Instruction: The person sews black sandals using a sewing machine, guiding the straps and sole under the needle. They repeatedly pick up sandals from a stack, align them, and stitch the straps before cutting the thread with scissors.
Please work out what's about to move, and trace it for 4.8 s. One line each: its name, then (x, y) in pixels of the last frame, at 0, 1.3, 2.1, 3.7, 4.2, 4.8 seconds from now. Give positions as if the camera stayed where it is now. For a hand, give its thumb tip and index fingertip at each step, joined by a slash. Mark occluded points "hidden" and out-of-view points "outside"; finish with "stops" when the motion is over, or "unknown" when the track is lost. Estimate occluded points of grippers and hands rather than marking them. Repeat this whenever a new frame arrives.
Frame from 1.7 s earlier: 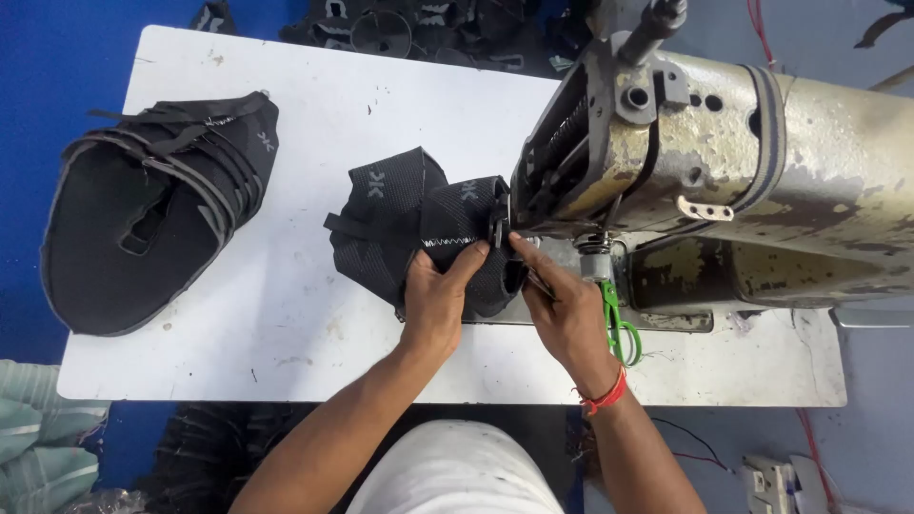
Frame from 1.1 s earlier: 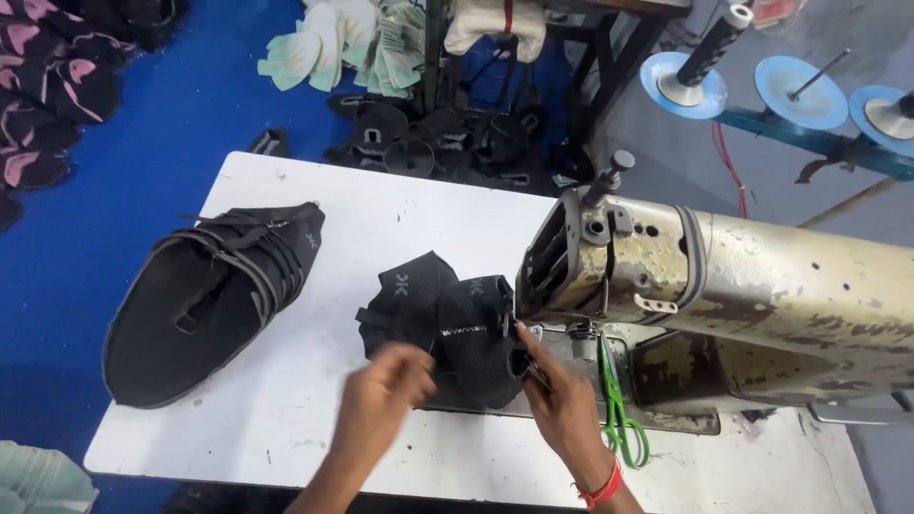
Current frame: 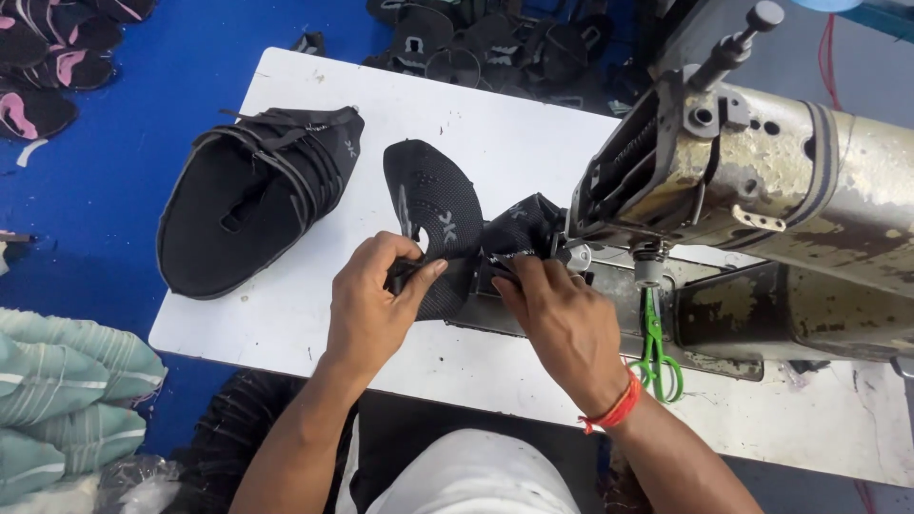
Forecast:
black mesh shoe upper: (520, 243) (527, 276) (524, 287) (523, 232) (493, 280) (540, 325)
small thread snips: hidden (585, 372) (570, 335) hidden hidden hidden
left hand: (442, 265)/(416, 260) (499, 231)/(508, 248) (513, 297)/(511, 274) (526, 216)/(498, 215) (525, 261)/(559, 237) (551, 297)/(539, 298)
right hand: (499, 285)/(522, 267) (542, 373)/(567, 348) (565, 338)/(560, 293) unknown

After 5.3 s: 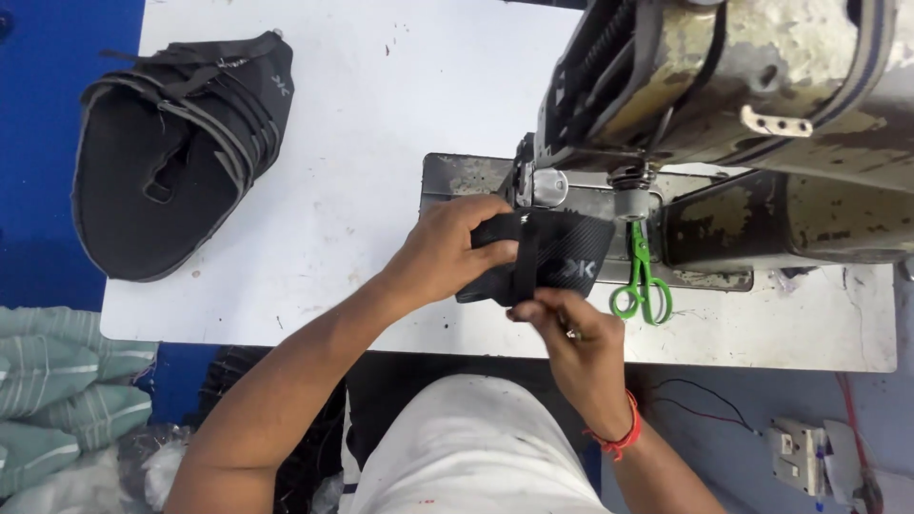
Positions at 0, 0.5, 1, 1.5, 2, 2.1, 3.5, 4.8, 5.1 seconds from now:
black mesh shoe upper: (536, 257) (535, 259) (529, 240) (524, 241) (511, 268) (512, 263) (510, 222) (501, 210) (504, 209)
small thread snips: (568, 327) (574, 304) (584, 302) (577, 306) (614, 271) (589, 236) hidden (522, 293) (565, 269)
left hand: (518, 251)/(508, 229) (526, 246)/(514, 246) (522, 220)/(501, 230) (520, 218)/(502, 235) (512, 233)/(500, 246) (514, 232)/(501, 247) (510, 212)/(496, 194) (500, 233)/(478, 190) (502, 239)/(476, 191)
right hand: (525, 310)/(526, 300) (537, 284)/(527, 289) (540, 288)/(550, 272) (536, 291)/(545, 282) (570, 251)/(585, 233) (552, 237)/(569, 213) (561, 188)/(562, 171) (513, 269)/(507, 239) (546, 247)/(541, 217)

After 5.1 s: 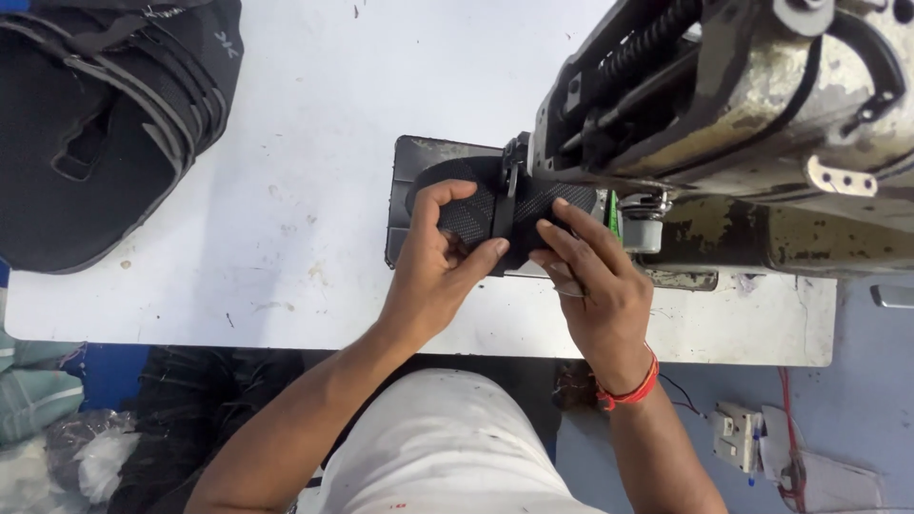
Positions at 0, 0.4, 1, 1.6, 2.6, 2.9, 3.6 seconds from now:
black mesh shoe upper: (503, 211) (487, 201) (491, 209) (494, 220) (490, 190) (492, 188) (504, 197)
small thread snips: (566, 280) (565, 250) (563, 229) (595, 214) (553, 237) (550, 233) hidden
left hand: (499, 244)/(472, 190) (503, 215)/(473, 163) (499, 198)/(478, 144) (500, 152)/(489, 122) (507, 195)/(500, 152) (505, 189)/(495, 154) (471, 189)/(477, 177)
right hand: (545, 254)/(544, 224) (549, 222)/(551, 196) (547, 209)/(547, 179) (605, 222)/(592, 214) (557, 242)/(553, 177) (556, 239)/(555, 176) (579, 235)/(592, 197)

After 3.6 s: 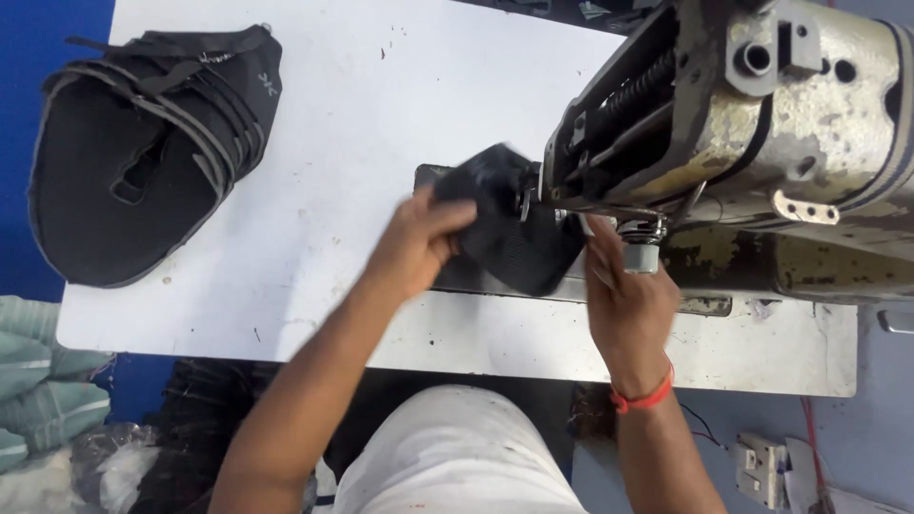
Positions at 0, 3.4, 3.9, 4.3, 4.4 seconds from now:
black mesh shoe upper: (508, 218) (525, 147) stops
black mesh shoe upper: (140, 171) (121, 255) outside (388, 311) (394, 332)
left hand: (474, 210)/(481, 198) (179, 172)/(188, 177) (165, 232)/(136, 252) unknown

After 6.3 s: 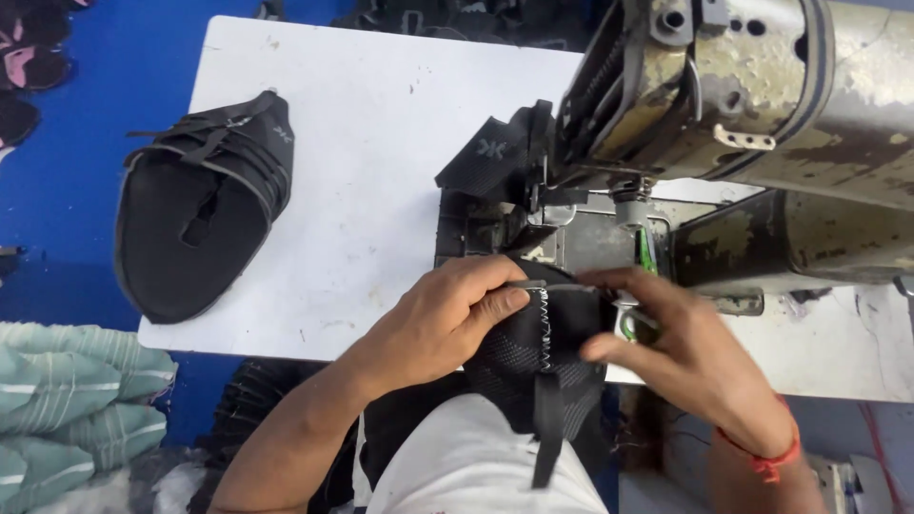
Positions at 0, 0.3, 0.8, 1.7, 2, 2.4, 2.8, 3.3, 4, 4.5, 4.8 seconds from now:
black mesh shoe upper: (536, 350) (549, 338) (531, 280) (532, 251) (529, 249) (537, 247) (535, 252) (536, 250) (540, 251) (531, 247) (528, 251)
small thread snips: (634, 320) hidden hidden hidden (547, 316) (495, 300) (599, 332) (557, 374) (532, 376) (570, 301) (558, 292)
left hand: (528, 296)/(519, 294) (548, 359)/(522, 311) (532, 273)/(514, 261) (528, 242)/(528, 213) (528, 237)/(501, 218) (431, 219)/(429, 181) (506, 253)/(504, 218) (515, 289)/(511, 234) (500, 278)/(510, 231) (519, 283)/(504, 241) (511, 262)/(499, 230)
right hand: (596, 342)/(599, 284) (569, 335)/(607, 299) (553, 259)/(584, 229) (562, 227)/(571, 204) (533, 286)/(537, 245) (501, 281)/(494, 243) (560, 274)/(558, 257) (540, 322)/(533, 307) (517, 337)/(514, 313) (549, 277)/(549, 254) (545, 265)/(545, 242)

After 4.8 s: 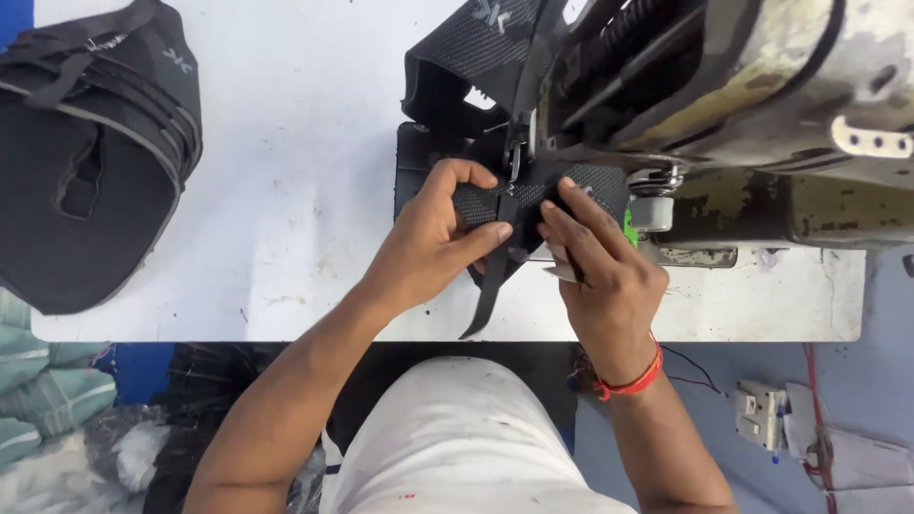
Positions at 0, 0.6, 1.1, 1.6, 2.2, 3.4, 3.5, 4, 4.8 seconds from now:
black mesh shoe upper: (474, 64) (474, 64) (474, 64) (474, 64) (474, 64) (474, 64) (474, 64) (474, 64) (389, 120)
black mesh shoe upper: (526, 211) (521, 199) (526, 192) (524, 195) (509, 218) (488, 146) (490, 145) (508, 143) (516, 177)
small thread snips: (563, 264) (571, 187) (577, 165) (588, 161) hidden (550, 223) (548, 225) (537, 231) (550, 240)
left hand: (505, 226)/(489, 185) (513, 183)/(496, 147) (515, 175)/(497, 141) (518, 174)/(495, 135) (490, 123)/(481, 113) (501, 149)/(475, 120) (504, 149)/(476, 119) (515, 149)/(490, 123) (436, 190)/(431, 195)
right hand: (546, 230)/(549, 204) (587, 192)/(568, 148) (573, 158)/(579, 145) (571, 153)/(576, 130) (652, 177)/(649, 164) (561, 218)/(544, 164) (565, 228)/(544, 167) (560, 238)/(543, 170) (545, 231)/(544, 171)

